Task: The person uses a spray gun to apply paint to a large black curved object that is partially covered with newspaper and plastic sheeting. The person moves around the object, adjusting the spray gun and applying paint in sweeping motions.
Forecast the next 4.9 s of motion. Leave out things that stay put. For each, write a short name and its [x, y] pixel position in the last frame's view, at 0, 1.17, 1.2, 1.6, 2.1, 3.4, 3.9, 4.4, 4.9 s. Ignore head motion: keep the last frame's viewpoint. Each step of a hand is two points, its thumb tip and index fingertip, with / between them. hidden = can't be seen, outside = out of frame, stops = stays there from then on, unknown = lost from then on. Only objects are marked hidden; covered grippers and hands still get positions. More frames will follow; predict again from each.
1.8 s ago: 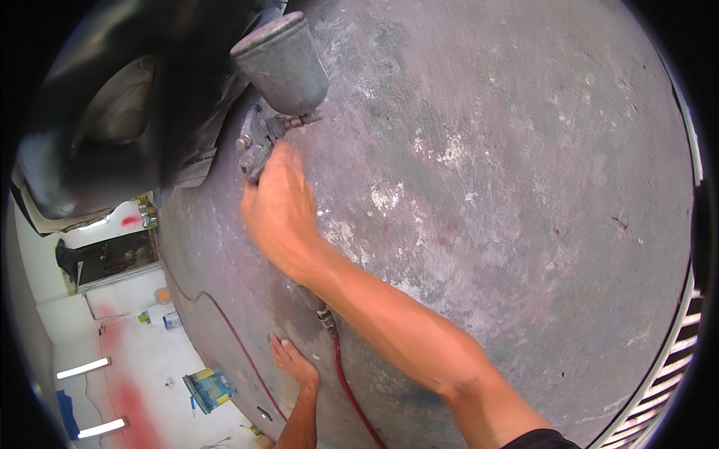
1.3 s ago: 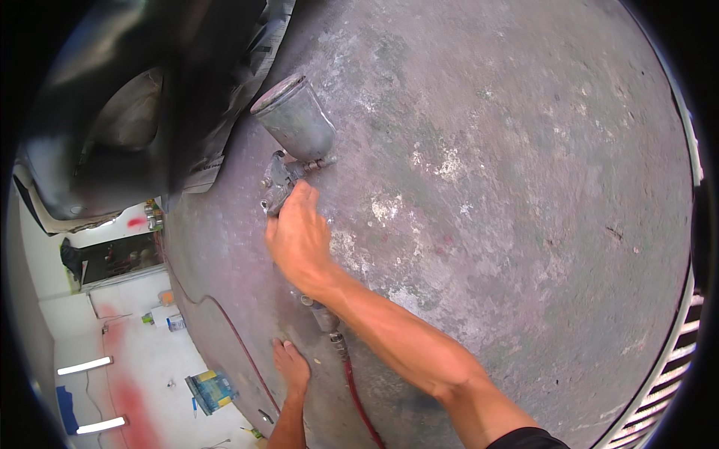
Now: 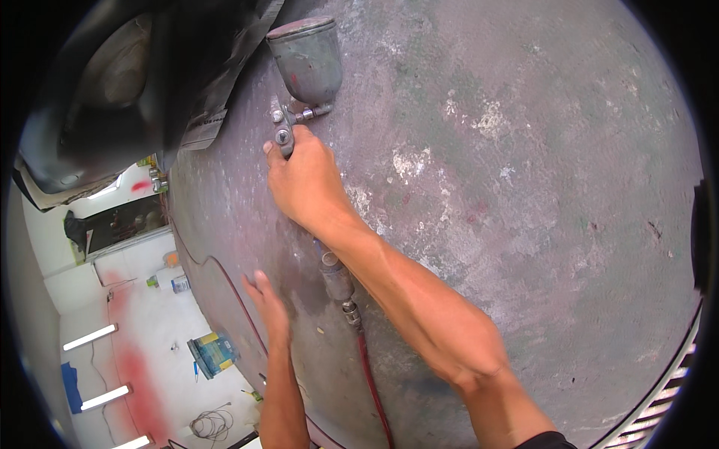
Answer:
grey metal spray gun with paint cup and red air hose: [288, 123] [284, 58] [285, 57] [255, 85] [262, 83] [253, 88] [310, 26] [308, 16] [289, 29]
left hand: [255, 276]/[239, 275] [291, 302]/[276, 295] unknown
right hand: [267, 149]/[283, 153] [242, 60]/[256, 102] [243, 55]/[257, 98] [228, 87]/[241, 125] [233, 89]/[244, 127] [231, 93]/[239, 131] [278, 29]/[274, 74] [276, 19]/[275, 66] [266, 33]/[282, 72]

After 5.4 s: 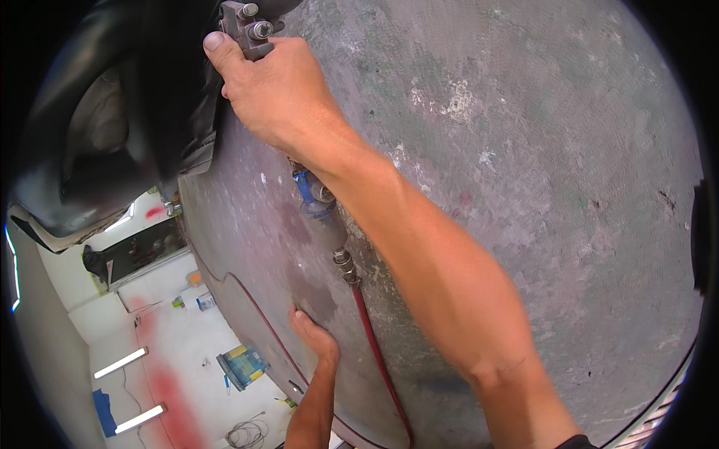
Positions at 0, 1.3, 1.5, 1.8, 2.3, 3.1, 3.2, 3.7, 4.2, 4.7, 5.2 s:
grey metal spray gun with paint cup and red air hose: [249, 31] outside outside outside [318, 31] [250, 76] [249, 77] [222, 154] [215, 169] [202, 182] [174, 212]
left hand: [299, 313]/[294, 304] [299, 312]/[294, 304] [300, 311]/[294, 303] [301, 311]/[295, 303] [302, 311]/[295, 303] [301, 312]/[296, 304] [300, 313]/[297, 304] [294, 324]/[297, 309] [296, 324]/[299, 306] [309, 312]/[310, 299] [315, 308]/[314, 296]
right hand: [218, 44]/[234, 90] outside/[255, 34] outside outside outside [218, 84]/[235, 126] [212, 87]/[231, 120] [203, 165]/[220, 189] [196, 180]/[217, 202] [183, 200]/[214, 215] [166, 229]/[201, 239]

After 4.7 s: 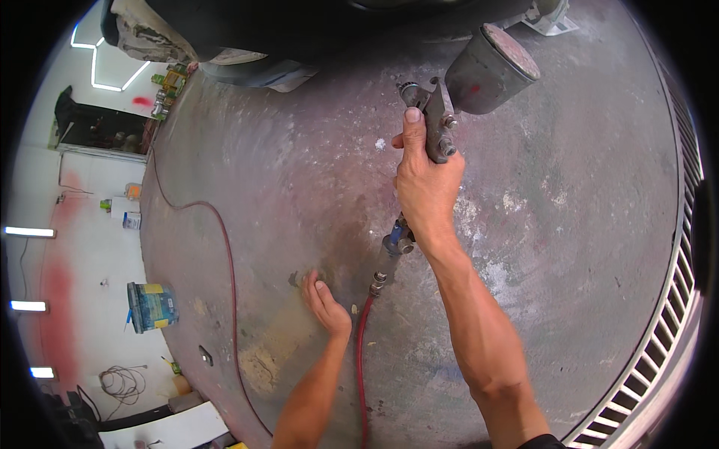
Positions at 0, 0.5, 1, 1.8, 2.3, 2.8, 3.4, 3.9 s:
grey metal spray gun with paint cup and red air hose: [438, 121] [410, 116] [463, 108] [574, 136] [546, 142] [634, 111] [615, 133] [647, 116]
left hand: [316, 285]/[313, 273] [325, 283]/[319, 272] [331, 280]/[323, 268] [328, 278]/[318, 267] [319, 278]/[309, 267] [318, 278]/[307, 268] [323, 278]/[311, 268] [326, 278]/[313, 268]
right hand: [402, 112]/[395, 145] [375, 116]/[378, 153] [415, 103]/[418, 149] [537, 118]/[520, 138] [534, 127]/[504, 161] [617, 94]/[594, 109] [602, 115]/[568, 153] [620, 94]/[598, 137]

